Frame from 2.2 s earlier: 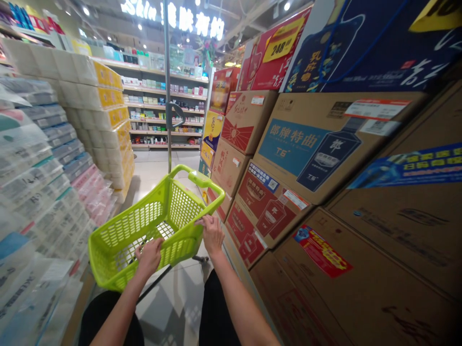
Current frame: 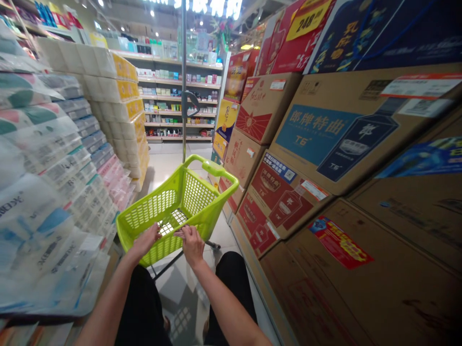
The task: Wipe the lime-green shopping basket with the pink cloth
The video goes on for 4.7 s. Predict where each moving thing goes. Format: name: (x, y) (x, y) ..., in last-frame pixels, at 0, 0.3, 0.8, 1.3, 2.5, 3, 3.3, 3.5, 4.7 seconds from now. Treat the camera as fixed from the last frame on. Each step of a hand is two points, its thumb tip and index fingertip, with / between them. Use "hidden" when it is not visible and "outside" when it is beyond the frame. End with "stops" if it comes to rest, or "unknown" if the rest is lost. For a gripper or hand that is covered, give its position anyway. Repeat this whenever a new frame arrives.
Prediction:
pink cloth: (179, 233) (179, 233) (183, 232) (166, 242) (167, 241) (168, 239) (146, 258) (182, 231) (206, 212)
right hand: (188, 232)/(185, 227) (187, 233)/(184, 227) (187, 236)/(184, 229) (176, 241)/(173, 236) (169, 243)/(168, 238) (167, 239)/(168, 237) (152, 253)/(151, 251) (186, 233)/(184, 227) (210, 213)/(214, 207)

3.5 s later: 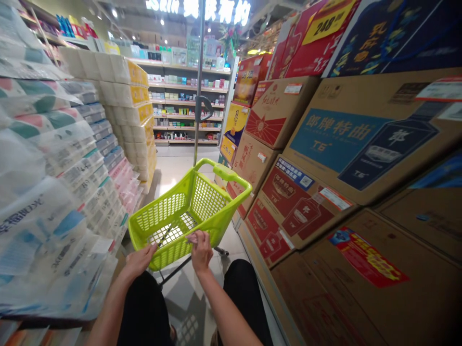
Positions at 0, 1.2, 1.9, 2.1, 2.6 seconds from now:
pink cloth: (193, 237) (216, 218) (222, 224) (219, 218) (224, 220)
left hand: (157, 245)/(159, 251) (210, 219)/(210, 214) (217, 216)/(214, 211) (213, 211)/(215, 212) (216, 211)/(216, 214)
right hand: (197, 239)/(195, 232) (221, 218)/(225, 212) (224, 220)/(227, 212) (215, 223)/(217, 214) (226, 221)/(226, 213)

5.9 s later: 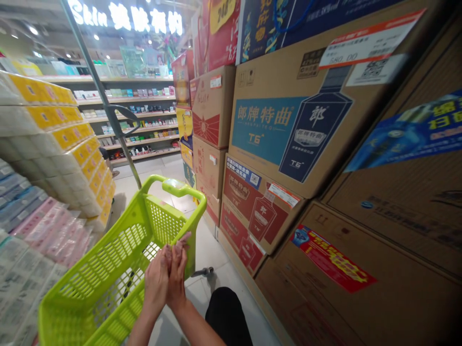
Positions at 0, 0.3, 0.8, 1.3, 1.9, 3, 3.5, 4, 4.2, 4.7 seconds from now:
lime-green shopping basket cart: (126, 264) (124, 270) (131, 262) (136, 255) (142, 254) (142, 252) (139, 253) (136, 253) (135, 252) (132, 255)
pink cloth: (180, 243) (183, 233) (163, 263) (157, 257) (157, 278) (180, 293) (183, 271) (168, 247) (167, 249) (167, 239)
left hand: (164, 256)/(168, 247) (170, 255)/(170, 244) (148, 276)/(156, 274) (127, 301)/(134, 307) (125, 313)/(126, 319) (147, 313)/(147, 314) (159, 322)/(155, 312) (151, 322)/(150, 318) (145, 316)/(144, 315) (141, 324)/(140, 326)
right hand: (167, 260)/(171, 245) (182, 241)/(182, 226) (158, 286)/(149, 269) (156, 276)/(147, 261) (161, 291)/(148, 279) (182, 315)/(167, 302) (180, 298)/(176, 282) (175, 257)/(164, 249) (174, 264)/(166, 256) (170, 252)/(166, 239)

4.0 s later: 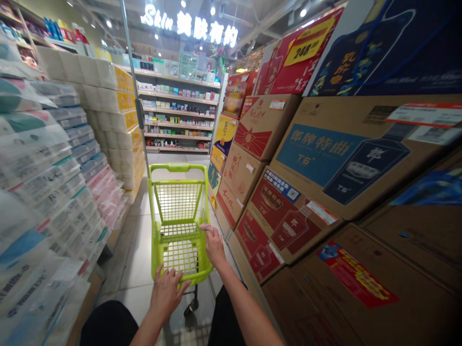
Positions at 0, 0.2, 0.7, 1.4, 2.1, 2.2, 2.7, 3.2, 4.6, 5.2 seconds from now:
lime-green shopping basket cart: (179, 224) (179, 223) (177, 225) (181, 223) (186, 225) (184, 226) (185, 226) (188, 226) (189, 225) (192, 224)
pink cloth: (205, 228) (203, 229) (205, 221) (207, 246) (194, 261) (209, 258) (216, 255) (214, 255) (204, 268) (190, 272)
left hand: (188, 279)/(184, 277) (184, 273)/(180, 273) (181, 277)/(177, 280) (186, 274)/(183, 276) (185, 276)/(186, 278) (183, 276)/(182, 281) (181, 279)/(186, 277) (180, 282)/(187, 276) (183, 282)/(188, 277) (184, 284)/(190, 268)
right hand: (211, 238)/(202, 228) (208, 242)/(201, 235) (206, 232)/(203, 221) (207, 258)/(204, 247) (199, 273)/(192, 261) (212, 268)/(207, 255) (215, 265)/(211, 252) (216, 267)/(212, 253) (204, 281)/(199, 268) (196, 288)/(191, 272)

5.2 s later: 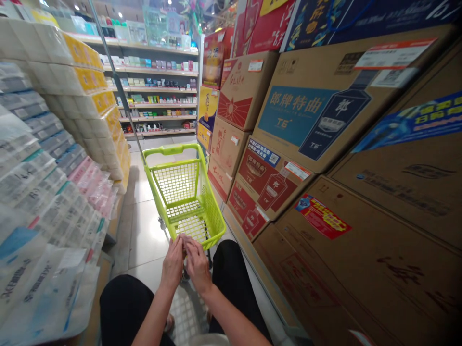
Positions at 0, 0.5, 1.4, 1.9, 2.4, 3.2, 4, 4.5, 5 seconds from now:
pink cloth: (186, 240) (195, 235) (191, 239) (199, 236) (192, 239) (203, 257) (203, 248) (197, 255) (201, 256)
left hand: (182, 252)/(186, 237) (181, 254)/(180, 235) (190, 257)/(196, 242) (187, 251)/(186, 248) (187, 250)/(185, 248) (187, 253)/(186, 252) (182, 247)/(179, 247) (180, 248)/(175, 246) (181, 248)/(175, 246)
right hand: (192, 252)/(186, 240) (201, 246)/(197, 235) (202, 249)/(196, 238) (206, 246)/(200, 235) (200, 251)/(194, 240) (205, 266)/(203, 259) (207, 252)/(204, 248) (201, 255)/(198, 252) (202, 252)/(201, 251)

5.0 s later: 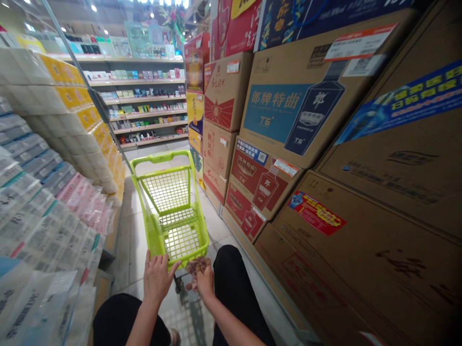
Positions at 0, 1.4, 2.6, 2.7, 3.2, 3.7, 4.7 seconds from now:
lime-green shopping basket cart: (170, 210) (171, 209) (167, 207) (167, 208) (159, 206) (150, 209) (141, 216)
pink cloth: (198, 266) (193, 266) (194, 257) (195, 259) (196, 250) (192, 262) (195, 257)
left hand: (175, 261)/(169, 259) (188, 255)/(180, 257) (175, 250)/(174, 256) (177, 249)/(176, 255) (185, 245)/(183, 251) (172, 244)/(171, 240) (182, 246)/(180, 244)
right hand: (198, 262)/(198, 261) (195, 265)/(192, 264) (199, 253)/(200, 246) (199, 251)/(200, 245) (198, 248)/(201, 244) (196, 247)/(195, 243) (203, 245)/(200, 243)

